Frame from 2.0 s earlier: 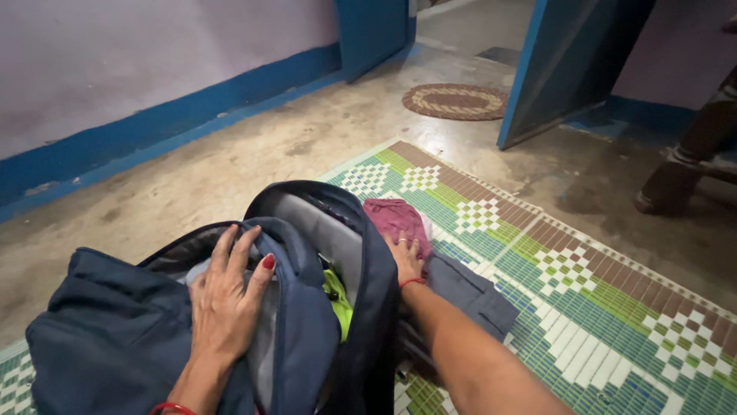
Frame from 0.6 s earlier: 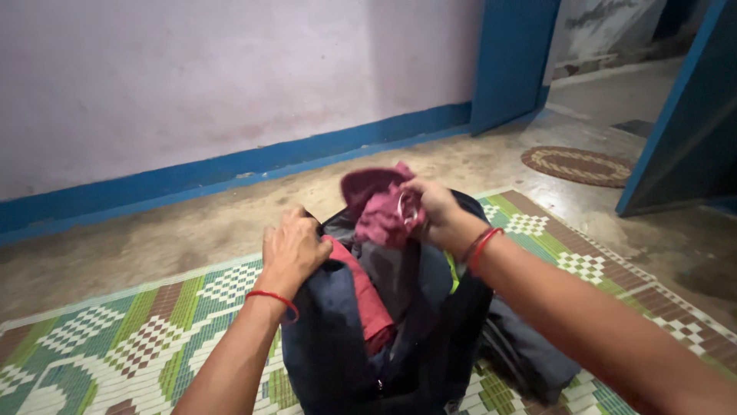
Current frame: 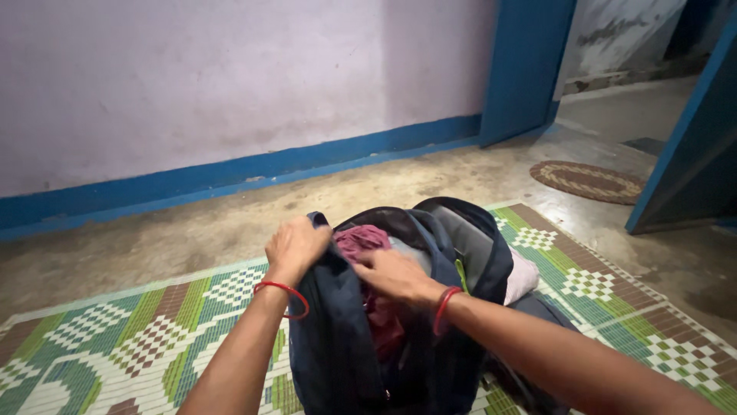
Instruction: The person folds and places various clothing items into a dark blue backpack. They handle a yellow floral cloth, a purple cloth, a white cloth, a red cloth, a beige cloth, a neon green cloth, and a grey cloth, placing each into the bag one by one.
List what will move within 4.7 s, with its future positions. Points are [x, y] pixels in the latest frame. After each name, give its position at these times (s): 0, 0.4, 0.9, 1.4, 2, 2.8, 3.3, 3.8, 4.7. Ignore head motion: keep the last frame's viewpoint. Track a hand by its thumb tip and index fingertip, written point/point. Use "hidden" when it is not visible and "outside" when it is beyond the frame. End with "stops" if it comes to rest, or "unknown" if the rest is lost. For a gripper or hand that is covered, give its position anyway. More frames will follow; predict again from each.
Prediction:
dark blue backpack: [391, 323] [387, 312] [397, 310] [413, 296] [408, 285] [406, 280] [409, 278] [404, 278] [398, 283]
crumpled purple-pink cloth: [363, 246] [369, 259] [387, 247] [389, 238] stops
folded grey cloth: [539, 323] [539, 323] [539, 323] [539, 323] [537, 351] [542, 350] [537, 356] [554, 349] [545, 344]
left hand: [321, 229]/[307, 230] [328, 211]/[330, 224] [377, 218]/[369, 227] [430, 238]/[412, 213] [422, 251]/[415, 234] stops
right hand: [359, 269]/[360, 266] [345, 305]/[340, 267] [378, 281]/[371, 270] [476, 220]/[473, 212] [535, 329]/[537, 323] [521, 324]/[511, 317] [521, 328]/[523, 317] [491, 341]/[495, 322] [536, 303]/[533, 306]

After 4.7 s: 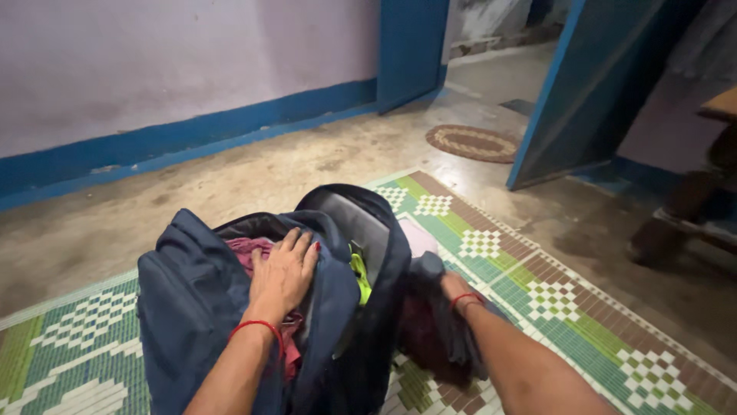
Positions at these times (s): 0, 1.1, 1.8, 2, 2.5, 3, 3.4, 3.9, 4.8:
dark blue backpack: [276, 311] outside stops
folded grey cloth: [449, 311] [326, 98] [243, 220] [224, 226] [209, 210] [220, 222] [221, 247] [248, 280] [207, 261]
left hand: [314, 251]/[306, 232] [271, 149]/[266, 128] [178, 189]/[182, 185] [153, 193]/[162, 195] [146, 197]/[167, 196] [100, 168]/[105, 163] [60, 190]/[142, 183] [255, 258]/[261, 207] [240, 205]/[236, 148]
right hand: [438, 273]/[436, 275] [429, 10]/[406, 7] [322, 155]/[299, 164] [309, 160]/[286, 175] [300, 169]/[290, 178] [312, 139]/[291, 123] [328, 125]/[304, 140] [298, 119]/[274, 129] [251, 121]/[284, 45]

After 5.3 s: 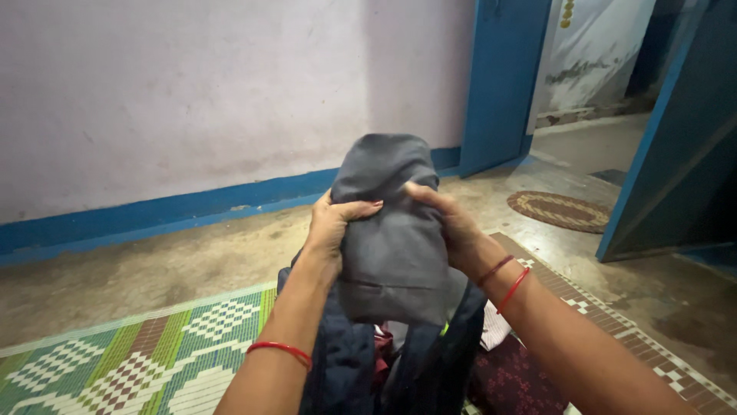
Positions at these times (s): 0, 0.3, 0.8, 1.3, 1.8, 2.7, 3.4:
dark blue backpack: [386, 363] [386, 363] [382, 355] [378, 356] [373, 341] [384, 328] [372, 358]
folded grey cloth: [391, 231] [412, 221] [419, 228] [387, 241] [354, 311] hidden hidden
left hand: [378, 209]/[372, 186] [365, 199]/[360, 215] [347, 299]/[327, 269] [313, 256]/[308, 254] [320, 253]/[301, 241] [371, 271]/[366, 282] [358, 292]/[355, 307]
right hand: [413, 187]/[390, 196] [425, 189]/[423, 184] [434, 194]/[424, 197] [401, 209]/[389, 217] [332, 290]/[349, 237] [337, 296]/[329, 285] [360, 364]/[341, 334]

